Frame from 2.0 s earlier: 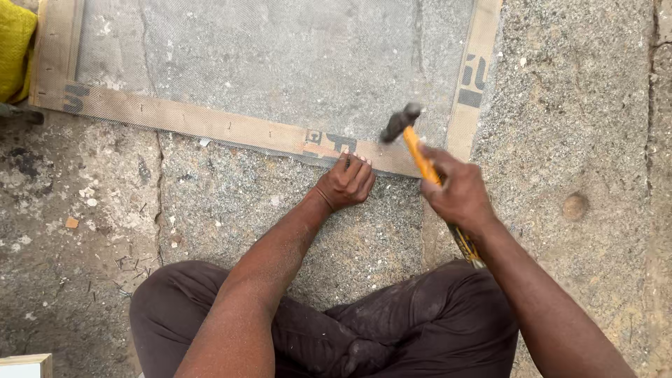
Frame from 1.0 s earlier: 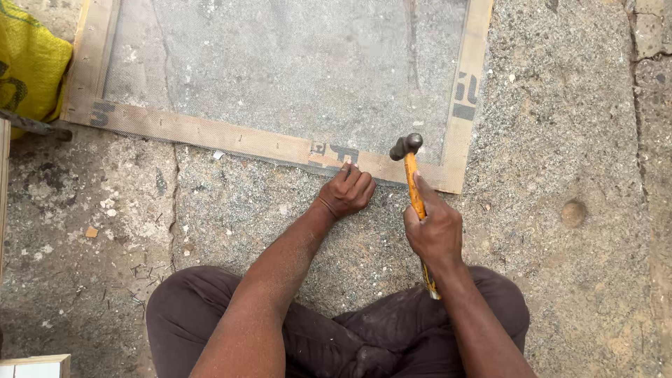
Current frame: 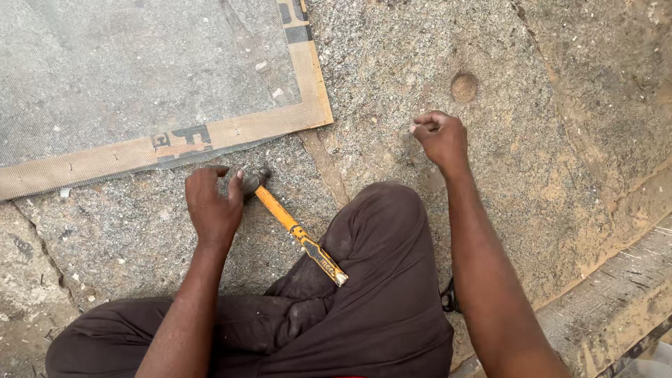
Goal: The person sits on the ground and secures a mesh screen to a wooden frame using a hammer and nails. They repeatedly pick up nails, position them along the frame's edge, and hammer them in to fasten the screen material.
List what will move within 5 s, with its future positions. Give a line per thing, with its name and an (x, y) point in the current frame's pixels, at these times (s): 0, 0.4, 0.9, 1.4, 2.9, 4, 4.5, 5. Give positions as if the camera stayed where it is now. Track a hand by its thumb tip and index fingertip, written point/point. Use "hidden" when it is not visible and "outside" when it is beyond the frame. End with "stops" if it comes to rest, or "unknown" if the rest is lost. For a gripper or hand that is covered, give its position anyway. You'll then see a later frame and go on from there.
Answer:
small metal nail: hidden hidden (431, 137) (303, 185) (262, 110) hidden hidden hidden
left hand: (240, 174)/(226, 174) (256, 208)/(247, 209) (259, 213)/(250, 214) (294, 209)/(289, 187) (266, 110)/(263, 103) (292, 104)/(286, 108) (383, 108)/(384, 112) (384, 113)/(381, 107)
right hand: (414, 136)/(418, 126) (409, 133)/(417, 135) (428, 139)/(427, 140) (314, 188)/(312, 173) (289, 117)/(293, 127) (296, 120)/(296, 123) (300, 120)/(310, 129) (300, 123)/(309, 130)

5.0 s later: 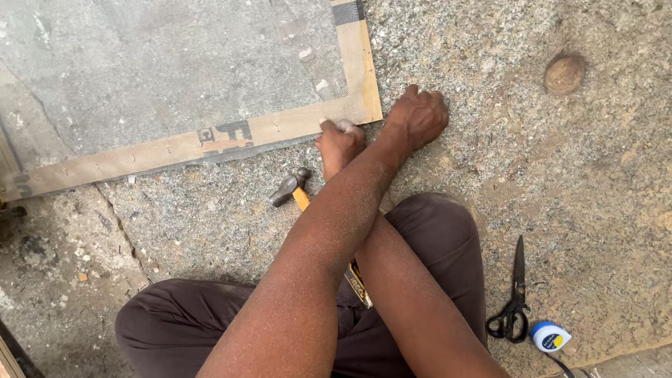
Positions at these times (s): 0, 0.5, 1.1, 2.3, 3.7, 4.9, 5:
ball-peen hammer with yellow handle: (330, 239) (330, 239) (330, 239) (330, 239) (353, 175) (335, 177) (336, 170)
small metal nail: hidden hidden (282, 119) (279, 132) (271, 135) (265, 134) (265, 134)
left hand: (428, 120)/(426, 111) (301, 106)/(296, 91) (309, 113)/(305, 114) (310, 125)/(307, 126) (311, 128)/(312, 126) (303, 148)/(301, 141) (304, 147)/(301, 141)
right hand: (326, 128)/(340, 133) (327, 129)/(335, 132) (322, 132)/(327, 131) (328, 139)/(330, 137) (336, 179)/(328, 137) (331, 178)/(333, 139) (339, 176)/(340, 138)

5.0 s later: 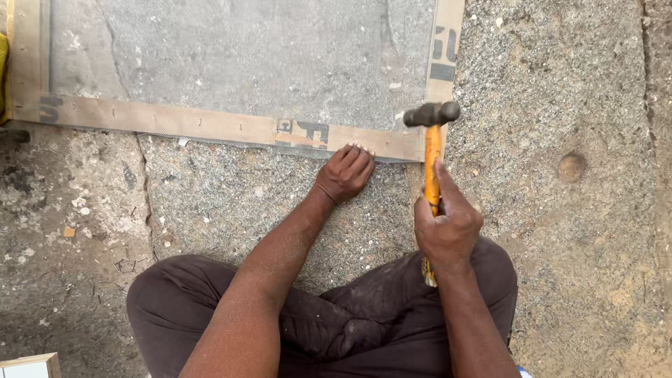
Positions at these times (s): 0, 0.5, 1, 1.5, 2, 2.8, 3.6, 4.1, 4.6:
ball-peen hammer with yellow handle: (432, 192) (428, 191) (417, 200) (447, 241) (417, 262) stops
small metal nail: hidden hidden hidden hidden hidden (491, 172) (378, 172) (395, 125) (416, 131)
left hand: (371, 157)/(369, 151) (369, 158)/(365, 154) (369, 160)/(363, 154) (356, 162)/(360, 157) (351, 163)/(360, 155) (356, 198)/(359, 187) (371, 173)/(382, 169) (407, 123)/(410, 119) (419, 126)/(419, 128)
right hand: (430, 197)/(447, 165) (422, 196)/(444, 165) (405, 202)/(422, 174) (435, 234)/(446, 200) (447, 231)/(449, 219) (492, 169)/(491, 168) (435, 158)/(454, 145) (415, 141)/(424, 150) (419, 150)/(422, 149)

